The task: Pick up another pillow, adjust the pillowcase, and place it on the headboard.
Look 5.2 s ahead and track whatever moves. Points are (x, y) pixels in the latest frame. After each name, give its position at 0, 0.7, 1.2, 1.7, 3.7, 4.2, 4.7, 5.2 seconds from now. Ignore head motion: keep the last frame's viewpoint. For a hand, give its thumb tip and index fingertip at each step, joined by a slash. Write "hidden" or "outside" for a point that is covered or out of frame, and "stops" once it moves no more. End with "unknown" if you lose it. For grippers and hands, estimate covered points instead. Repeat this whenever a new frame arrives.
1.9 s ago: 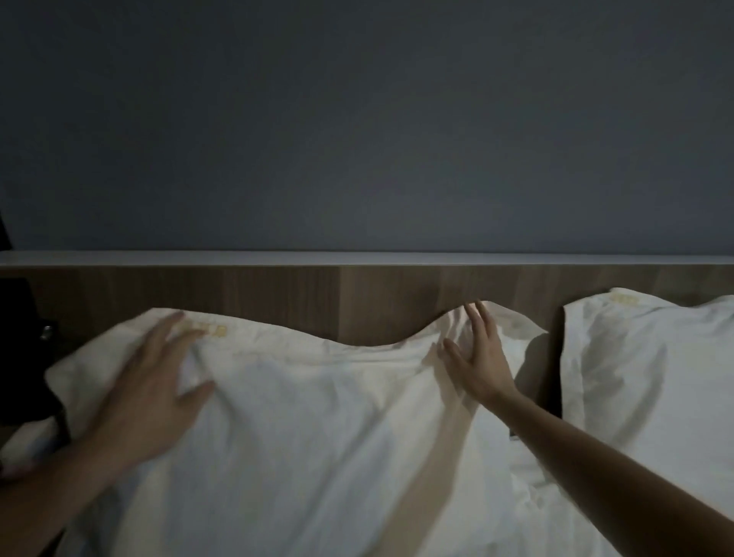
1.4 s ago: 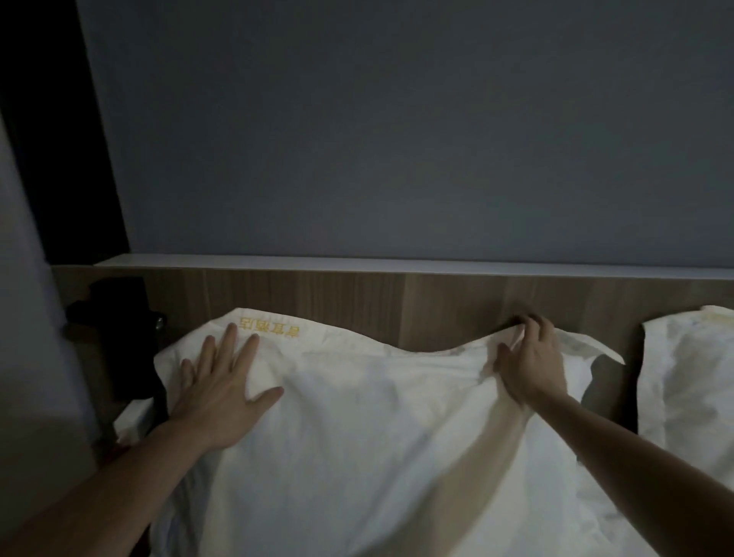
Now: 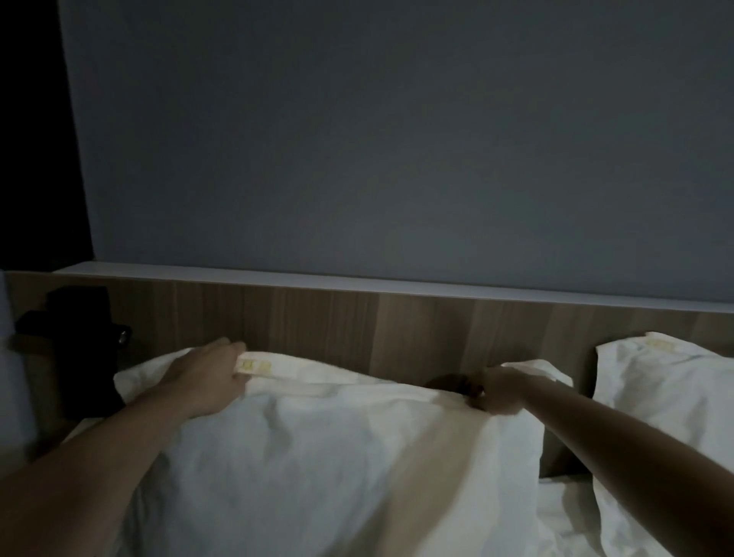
white pillow with gold embroidery: (327, 488) (323, 474) (332, 466) (333, 479) (325, 460) (330, 477) (357, 458) (357, 458)
left hand: (251, 370)/(247, 358) (242, 349)/(248, 352) (238, 370)/(232, 336) (231, 397)/(194, 356) outside/(170, 511) outside/(218, 512) outside outside
right hand: (471, 400)/(471, 394) (469, 391)/(463, 384) (461, 354)/(467, 346) (497, 380)/(513, 360) (538, 456)/(526, 468) (460, 534)/(479, 520) outside outside

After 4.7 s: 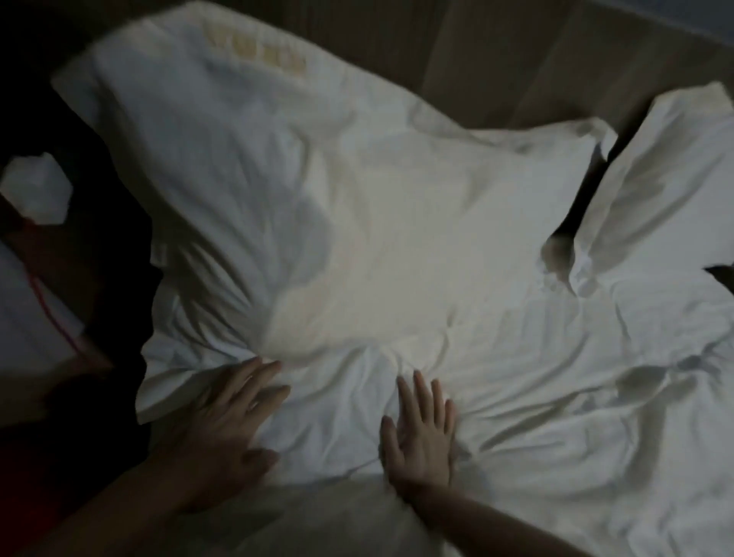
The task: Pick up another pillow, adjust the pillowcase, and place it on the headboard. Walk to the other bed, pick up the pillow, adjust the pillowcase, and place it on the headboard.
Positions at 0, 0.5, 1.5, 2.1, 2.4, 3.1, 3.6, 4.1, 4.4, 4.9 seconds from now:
left hand: (274, 463)/(283, 400) (266, 472)/(280, 414) unknown

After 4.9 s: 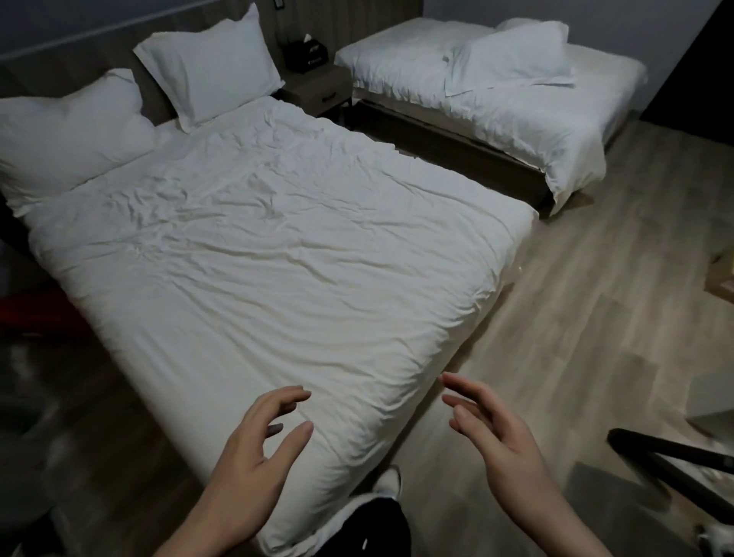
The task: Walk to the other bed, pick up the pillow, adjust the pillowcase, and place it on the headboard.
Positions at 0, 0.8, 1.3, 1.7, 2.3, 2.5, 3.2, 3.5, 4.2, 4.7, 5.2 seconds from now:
left hand: (311, 419)/(315, 391) (520, 169)/(523, 158) (595, 119)/(595, 110) (607, 85)/(606, 79) (619, 39)/(610, 46) (618, 28)/(609, 30) outside/(557, 3) outside (505, 9)/(505, 6) (472, 46)/(467, 52) (478, 61)/(465, 80)
right hand: (457, 402)/(445, 377) (596, 220)/(589, 203) (687, 102)/(669, 104) (676, 87)/(671, 76) (664, 54)/(659, 48) (657, 40)/(652, 33) (598, 25)/(593, 20) (583, 15)/(579, 12) (547, 2)/outside (519, 27)/(518, 25) (511, 43)/(509, 44)

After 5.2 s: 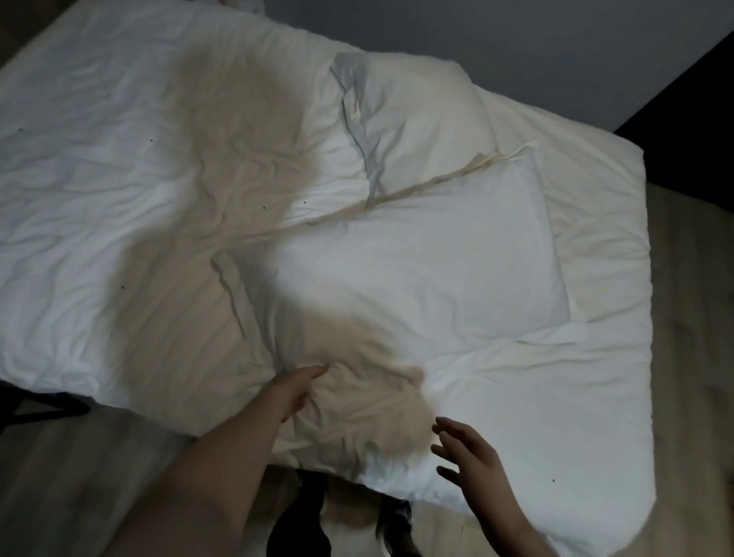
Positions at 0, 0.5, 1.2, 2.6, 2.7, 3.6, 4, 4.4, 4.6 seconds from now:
white pillow with gold embroidery: (401, 281) (447, 313) (408, 485) (444, 491) (449, 494) (449, 522) (340, 507) (49, 530) outside
left hand: (331, 364)/(306, 375) (400, 409)/(389, 409) (253, 540)/(260, 505) (138, 527)/outside (132, 550)/outside outside/(280, 553) outside outside outside
right hand: (444, 438)/(436, 424) (482, 466)/(514, 391) (534, 425)/(498, 410) (560, 398)/(591, 433) (549, 403)/(582, 441) (539, 496)/(547, 477) (380, 421)/(442, 467) (14, 427)/(120, 435) outside

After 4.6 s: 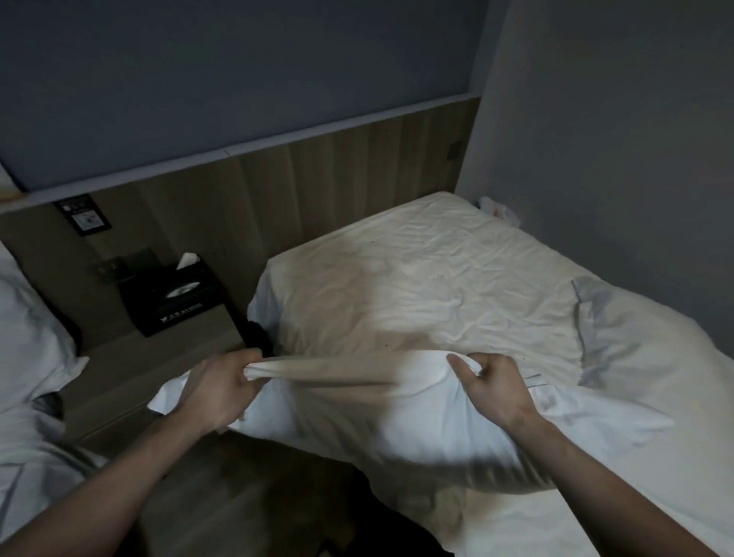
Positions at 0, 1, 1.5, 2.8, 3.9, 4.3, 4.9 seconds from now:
white pillow with gold embroidery: (396, 419) (323, 216) (321, 284) (320, 294) (327, 236) (322, 241) (321, 243)
left hand: (260, 375)/(251, 382) (266, 246)/(266, 249) (300, 302)/(292, 305) (278, 290)/(267, 294) (267, 232)/(230, 219) (266, 235)/(242, 232) (261, 242)/(240, 239)
right hand: (450, 353)/(485, 381) (371, 200)/(384, 211) (367, 263)/(374, 266) (345, 250)/(355, 254) (351, 206)/(358, 212) (364, 191)/(375, 179) (371, 197)/(377, 195)

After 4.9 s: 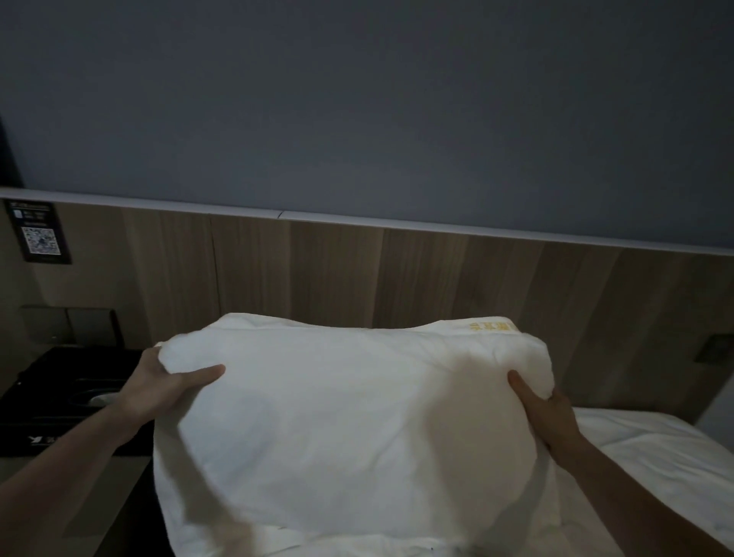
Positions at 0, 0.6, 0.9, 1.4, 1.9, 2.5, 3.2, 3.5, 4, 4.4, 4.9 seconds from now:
white pillow with gold embroidery: (356, 431) (363, 382) (368, 418) (363, 409) (368, 377) (384, 361) (381, 372) (376, 367) (366, 384) (364, 383) (369, 377)
left hand: (225, 374)/(206, 351) (215, 336)/(174, 317) (224, 359)/(200, 321) (222, 344)/(224, 333) (259, 293)/(244, 297) (282, 264)/(282, 262) (266, 332)/(256, 332) (236, 312)/(231, 327) (226, 356)/(213, 363) (222, 412)/(218, 415) (213, 364)/(202, 365)
right hand: (513, 372)/(527, 372) (529, 321)/(540, 327) (524, 367)/(536, 368) (503, 332)/(517, 314) (533, 298)/(546, 302) (526, 304)/(545, 307) (517, 338)/(533, 349) (520, 336)/(524, 340) (503, 352)/(511, 362) (499, 370)/(503, 385) (509, 366)/(501, 373)

